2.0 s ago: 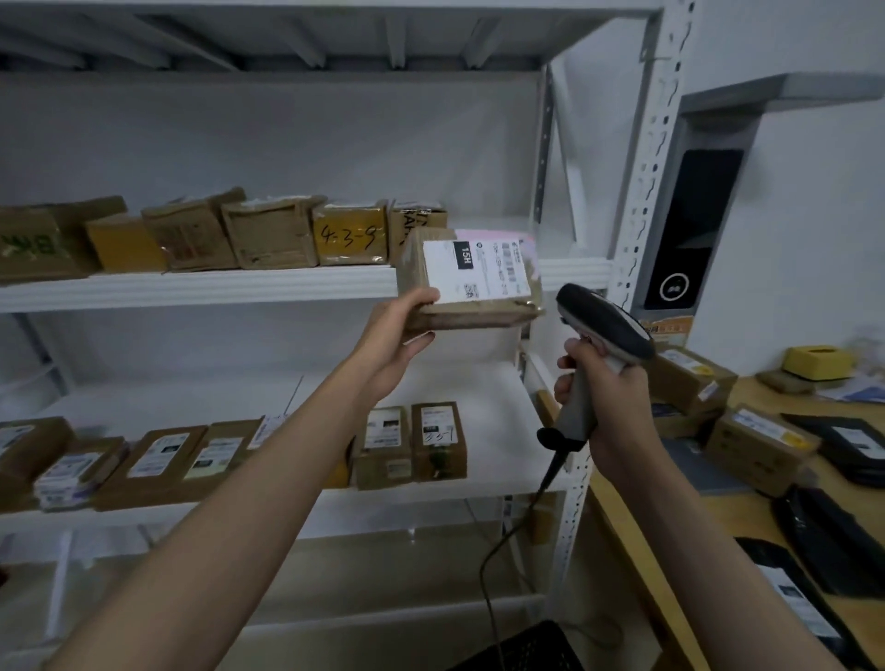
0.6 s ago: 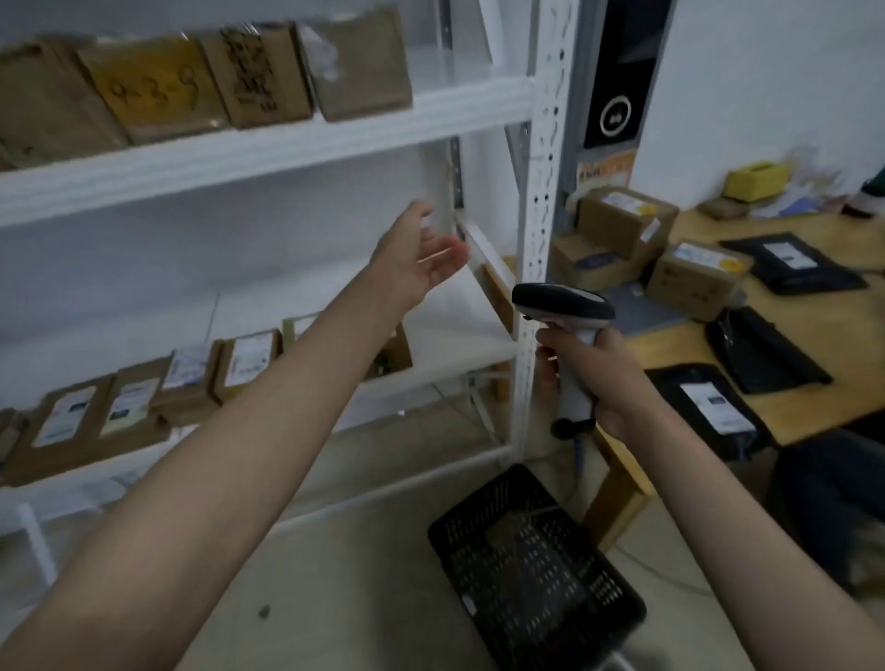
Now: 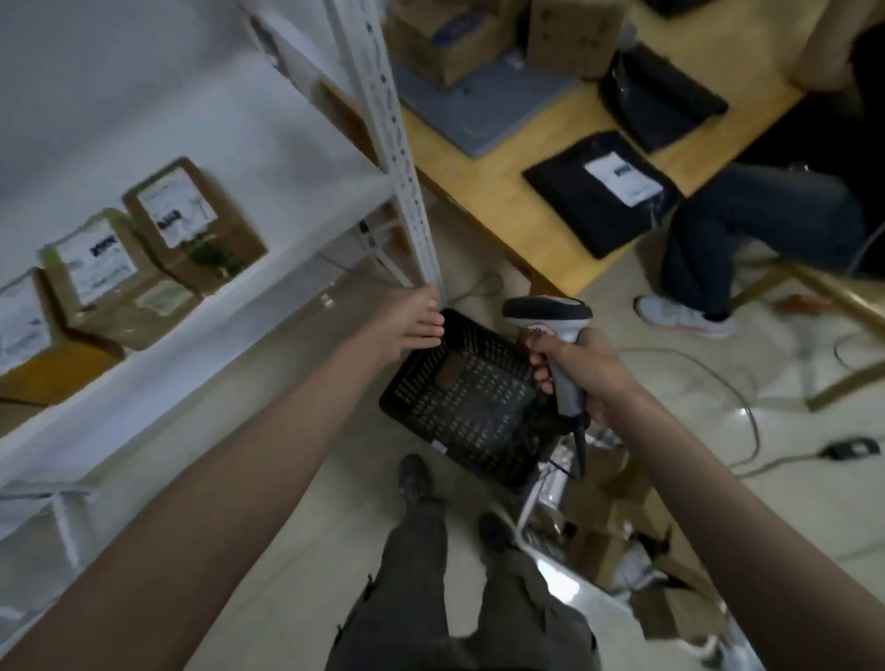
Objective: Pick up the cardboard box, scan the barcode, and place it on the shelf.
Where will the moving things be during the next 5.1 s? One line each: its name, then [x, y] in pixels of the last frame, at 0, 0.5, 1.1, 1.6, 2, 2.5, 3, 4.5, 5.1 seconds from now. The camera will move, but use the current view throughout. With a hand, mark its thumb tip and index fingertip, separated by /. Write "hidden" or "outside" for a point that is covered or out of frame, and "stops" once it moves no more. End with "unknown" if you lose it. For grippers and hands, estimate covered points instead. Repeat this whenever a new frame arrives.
handheld barcode scanner: [556, 340] [492, 381] [478, 390] [477, 388] [444, 375] [322, 325] [149, 307] [299, 198] [301, 180]
small box with yellow edge: [449, 371] [449, 371] [453, 367] [451, 370] [403, 363] [238, 314] [42, 273] [261, 208] [272, 197]
left hand: [439, 293]/[438, 310] [439, 376]/[433, 377] [455, 391]/[437, 371] [451, 384]/[440, 381] [399, 378]/[385, 380] [207, 348]/[176, 351] outside [244, 246]/[249, 249] [271, 207]/[276, 213]
right hand: [531, 341]/[531, 344] [480, 384]/[481, 389] [468, 393]/[467, 397] [465, 390]/[463, 392] [430, 383]/[431, 388] [312, 350]/[313, 362] [166, 349]/[154, 351] [298, 235]/[305, 232] [298, 208]/[298, 205]

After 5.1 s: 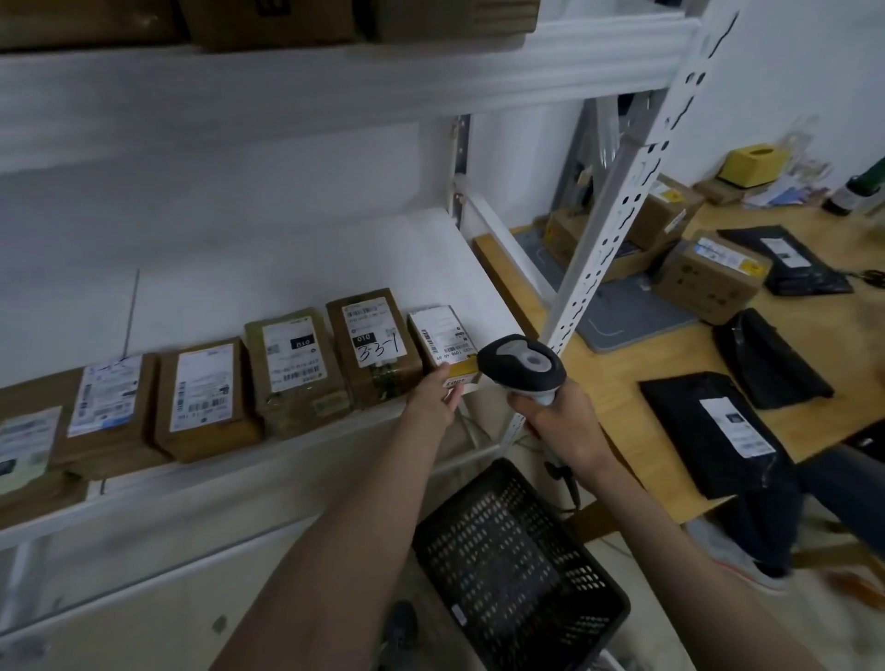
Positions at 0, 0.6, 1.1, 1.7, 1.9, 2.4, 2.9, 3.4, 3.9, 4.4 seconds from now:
handheld barcode scanner: [528, 379] [573, 455] outside outside outside outside outside outside [473, 670] [392, 658]
cardboard box marked 2-3-1: hidden hidden outside outside outside outside outside [527, 595] [327, 525] [199, 475]
left hand: [458, 364]/[456, 368] [464, 413]/[464, 422] [648, 649]/[641, 649] outside outside outside outside [503, 607]/[495, 619] [256, 590]/[324, 592] [164, 565]/[237, 543]
right hand: [515, 398]/[517, 397] [550, 462]/[555, 460] outside outside outside outside outside outside outside outside

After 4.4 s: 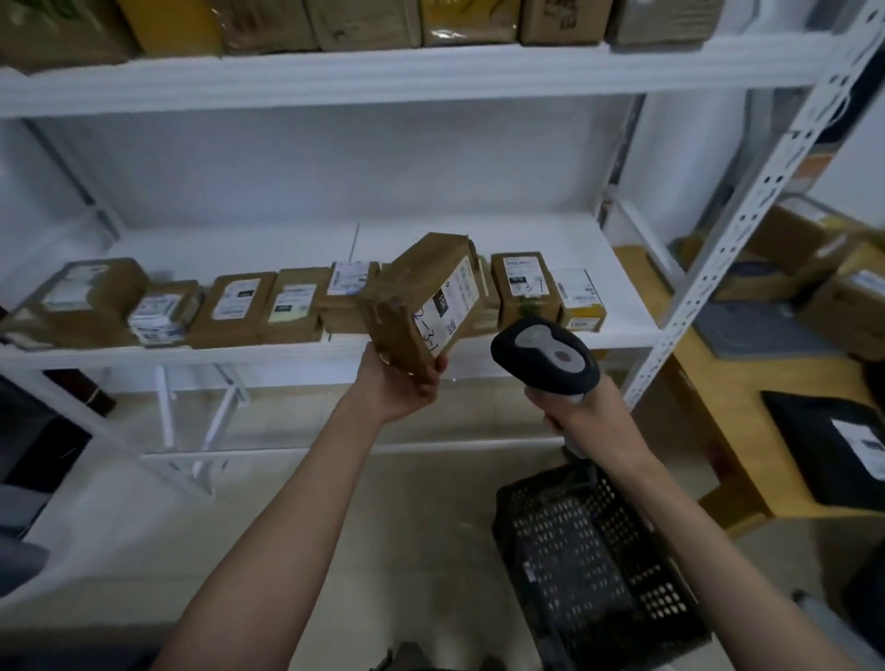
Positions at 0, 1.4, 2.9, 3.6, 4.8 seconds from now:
handheld barcode scanner: [550, 374] [508, 324] [681, 310] [692, 277] [670, 297]
cardboard box marked 2-3-1: [422, 304] [342, 298] [613, 282] [644, 272] [610, 283]
left hand: [400, 342]/[437, 347] [349, 354]/[398, 342] [653, 312]/[621, 275] [636, 311]/[640, 260] [613, 317]/[635, 282]
right hand: [530, 385]/[538, 385] [472, 329]/[473, 329] [661, 296]/[653, 290] [668, 274]/[678, 266] [654, 302]/[658, 295]

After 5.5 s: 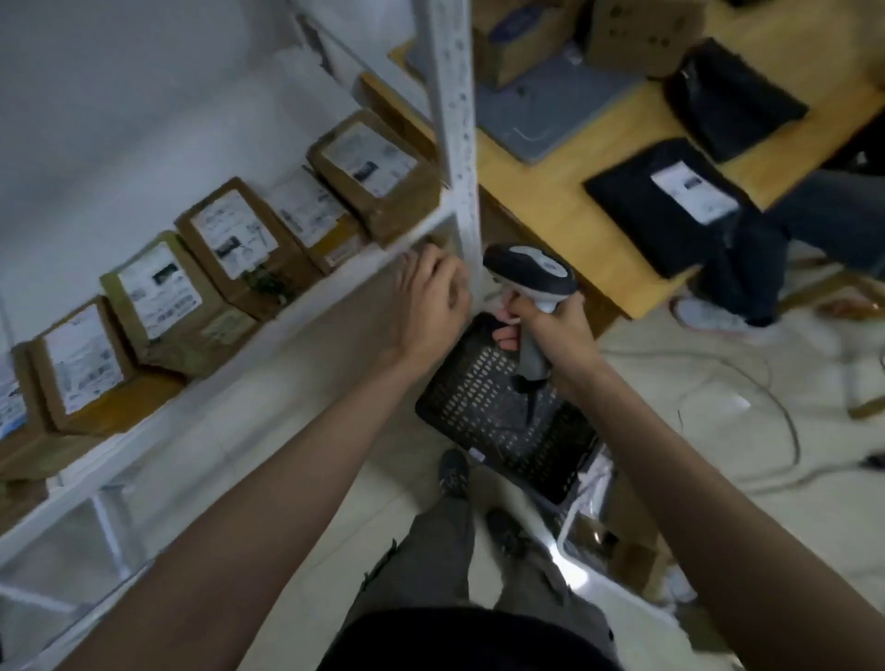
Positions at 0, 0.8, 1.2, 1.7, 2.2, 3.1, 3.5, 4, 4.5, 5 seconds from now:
handheld barcode scanner: [534, 291] [678, 641] [670, 632] [672, 621] [707, 614] [561, 580] outside [232, 647] outside hidden
cardboard box marked 4-3-8: hidden [654, 508] [654, 508] [659, 508] [641, 498] [419, 470] [238, 473] [156, 507] outside hidden
left hand: [456, 289]/[458, 281] [635, 552]/[637, 553] [661, 547]/[648, 523] [674, 537]/[640, 485] [646, 509]/[619, 480] [406, 503]/[362, 466] [237, 539]/[171, 511] [176, 569]/[86, 556] outside unknown
right hand: [507, 301]/[505, 302] [665, 620]/[657, 623] [659, 615]/[659, 615] [661, 606]/[663, 606] [689, 598]/[687, 600] [528, 583]/[526, 581] outside outside/[189, 670] outside unknown

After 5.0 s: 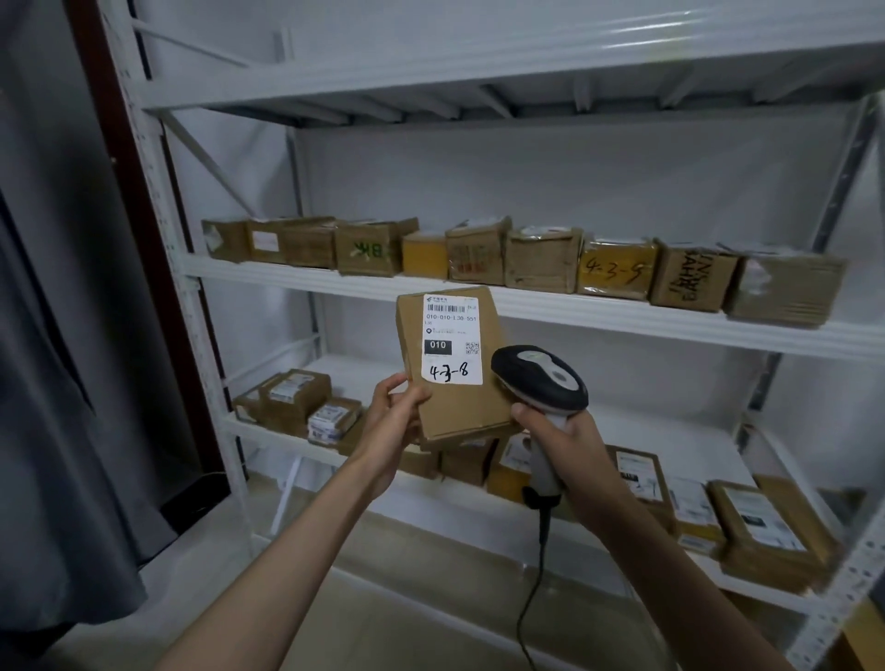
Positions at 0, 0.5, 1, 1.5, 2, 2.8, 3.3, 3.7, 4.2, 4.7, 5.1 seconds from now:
handheld barcode scanner: [542, 398] [653, 359] outside outside outside outside outside outside outside outside outside
cardboard box marked 4-3-8: [455, 364] [567, 306] outside outside outside hidden hidden hidden hidden hidden hidden
left hand: [431, 387]/[416, 374] [547, 355]/[513, 316] [875, 283]/[805, 245] outside outside/[879, 308] outside outside outside outside outside outside
right hand: [513, 404]/[524, 377] [618, 359]/[645, 328] outside outside outside outside outside outside outside outside outside

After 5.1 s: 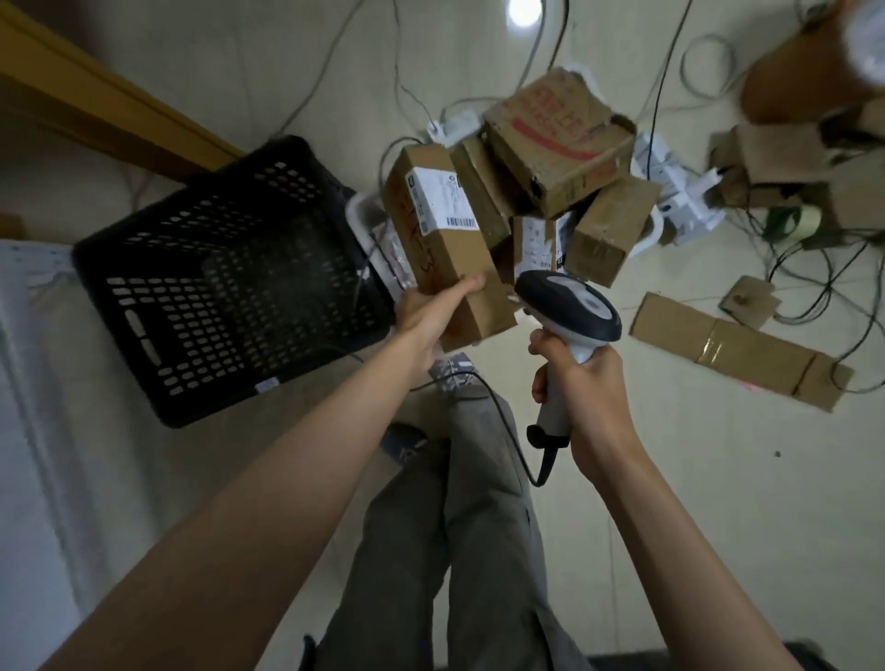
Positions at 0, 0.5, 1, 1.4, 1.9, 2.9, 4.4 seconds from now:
handheld barcode scanner: [566, 329] outside hidden hidden hidden hidden hidden
long cardboard box with torn labels: [445, 246] [76, 377] outside hidden hidden hidden hidden
left hand: [485, 275]/[446, 283] [81, 494]/[65, 479] unknown
right hand: [535, 336]/[537, 335] outside unknown

